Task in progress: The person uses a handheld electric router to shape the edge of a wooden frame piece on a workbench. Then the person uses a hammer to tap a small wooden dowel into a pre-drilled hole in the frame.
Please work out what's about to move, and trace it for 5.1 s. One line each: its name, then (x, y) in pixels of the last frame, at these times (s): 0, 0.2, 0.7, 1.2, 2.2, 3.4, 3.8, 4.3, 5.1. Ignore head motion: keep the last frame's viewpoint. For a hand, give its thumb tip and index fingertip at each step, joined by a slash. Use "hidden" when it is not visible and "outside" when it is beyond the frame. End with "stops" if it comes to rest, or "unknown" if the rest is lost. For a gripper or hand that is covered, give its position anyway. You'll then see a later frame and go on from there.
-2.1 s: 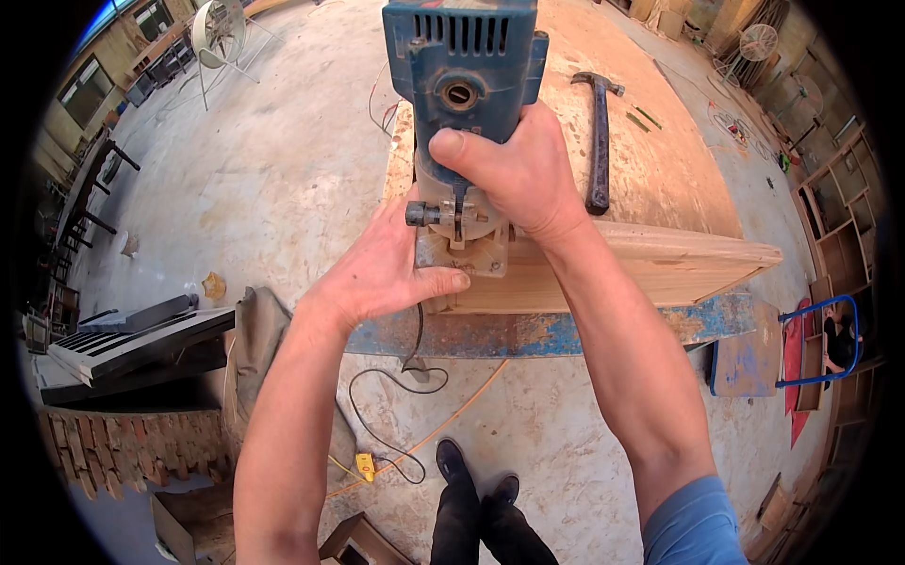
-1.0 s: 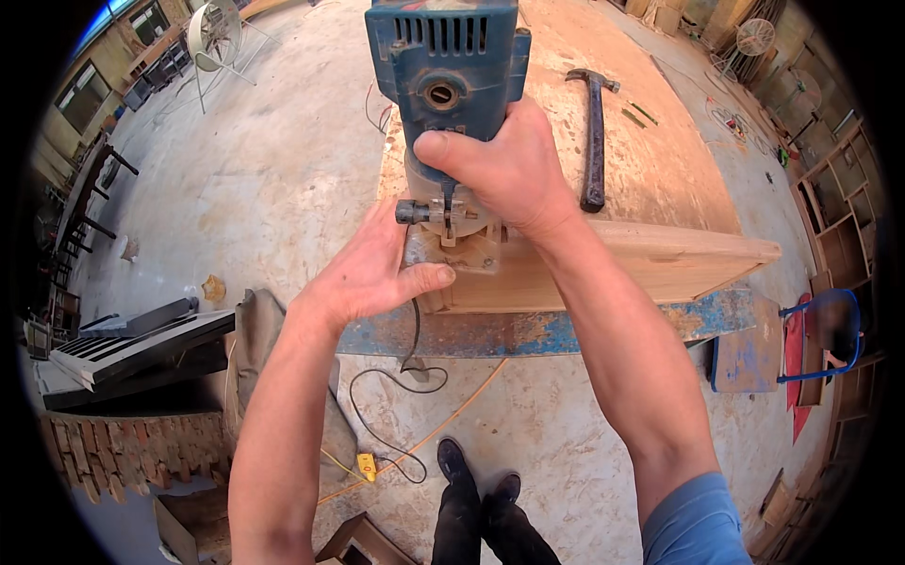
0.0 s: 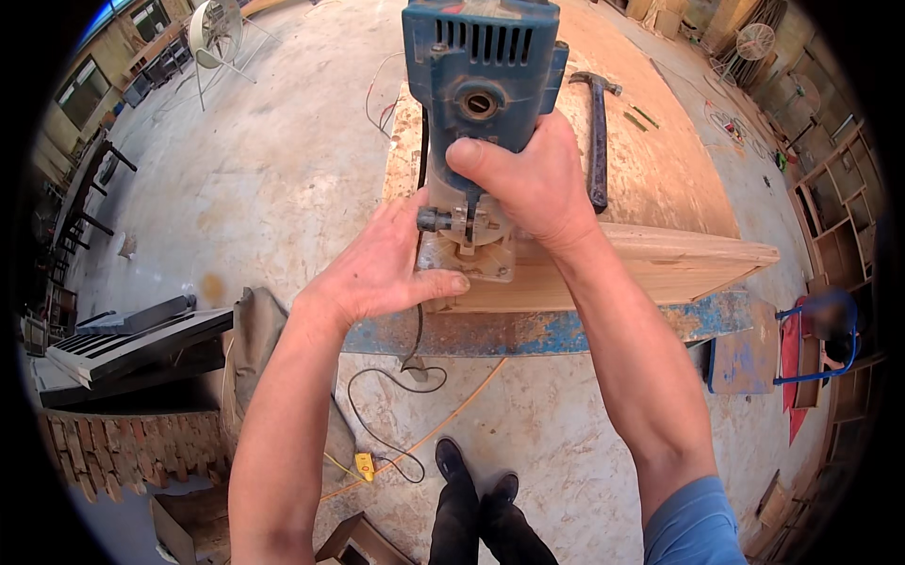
left hand: (466, 290)/(435, 197) (463, 288)/(434, 199) (471, 281)/(440, 198) (468, 279)/(438, 192) (458, 286)/(422, 189) (467, 277)/(441, 203) (467, 274)/(442, 205) (465, 268)/(441, 205) unknown
right hand: (439, 154)/(452, 120) (436, 150)/(449, 118) (436, 144)/(446, 110) (436, 140)/(449, 111) (455, 150)/(471, 112) (442, 146)/(466, 105) stops

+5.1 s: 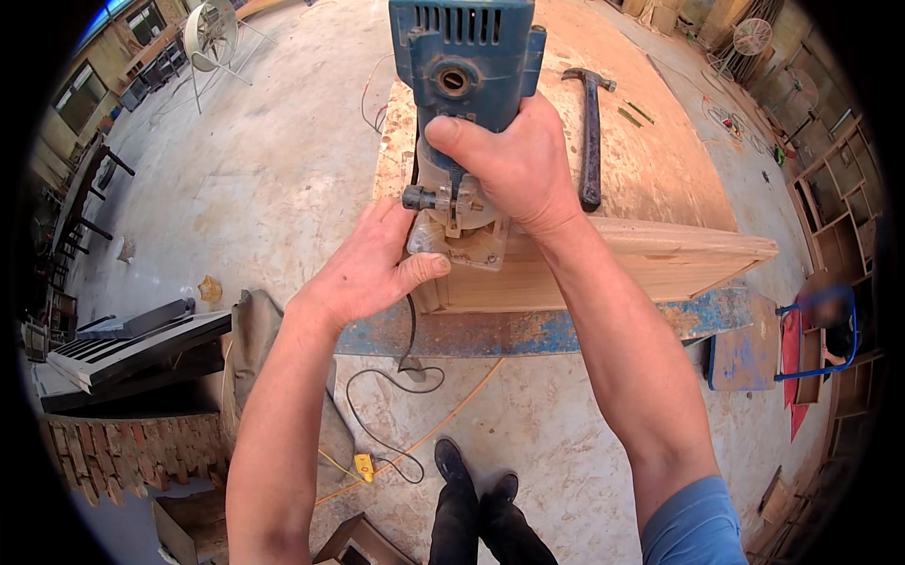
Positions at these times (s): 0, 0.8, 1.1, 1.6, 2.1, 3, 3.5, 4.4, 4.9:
blue handheld electric router: hidden (454, 112) (454, 110) (449, 112) (454, 120) (504, 130) (496, 127) (492, 125) (489, 123)

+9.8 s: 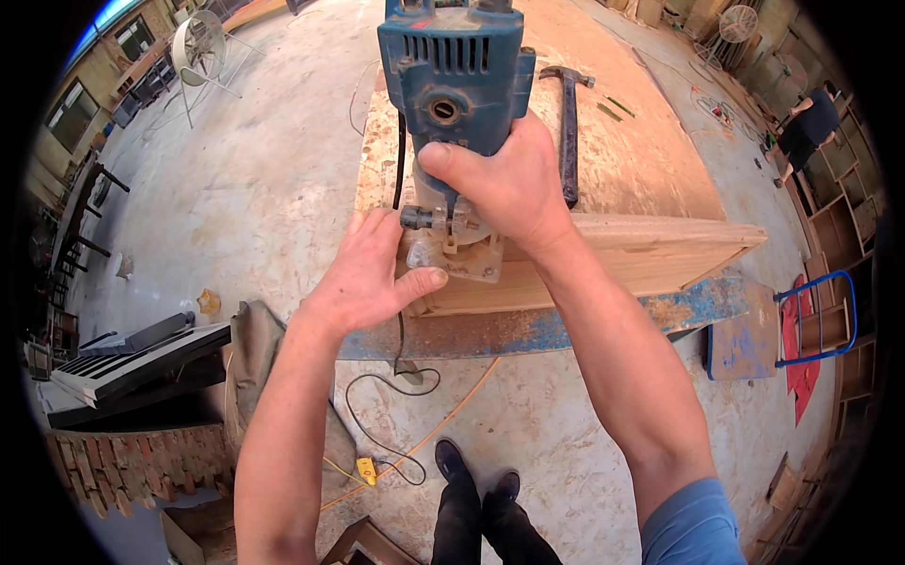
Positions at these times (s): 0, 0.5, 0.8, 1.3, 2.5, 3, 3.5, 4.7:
blue handheld electric router: (450, 136) (441, 134) hidden hidden (435, 119) (436, 137) hidden (425, 124)
left hand: (447, 279)/(409, 228) (447, 281)/(417, 217) (442, 280)/(418, 217) (446, 276)/(418, 211) (442, 264)/(411, 215) (438, 281)/(418, 220) (443, 283)/(415, 216) (436, 268)/(408, 228)

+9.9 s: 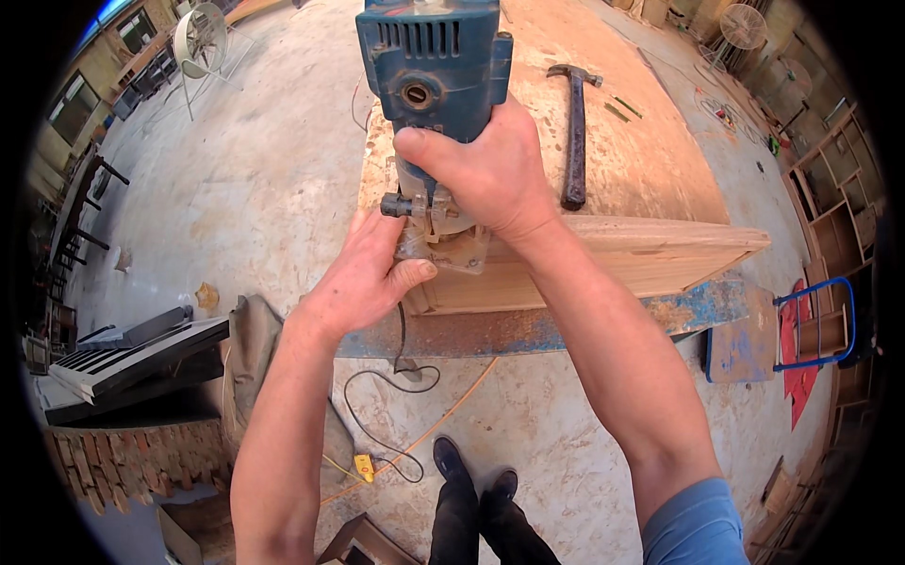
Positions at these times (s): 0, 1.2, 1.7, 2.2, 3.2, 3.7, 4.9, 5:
blue handheld electric router: (427, 123) (445, 129) (475, 117) (473, 116) (449, 117) (430, 119) (413, 126) (408, 133)
left hand: (440, 269)/(418, 213) (455, 282)/(422, 207) (447, 256)/(415, 214) (445, 256)/(414, 213) (441, 257)/(419, 214) (429, 260)/(414, 213) (412, 269)/(407, 208) (413, 272)/(410, 209)
right hand: (391, 146)/(429, 100) (406, 154)/(439, 105) (440, 134)/(465, 98) (437, 136)/(463, 98) (412, 140)/(439, 98) (391, 144)/(423, 98) (374, 153)/(411, 99) (375, 157)/(409, 101)

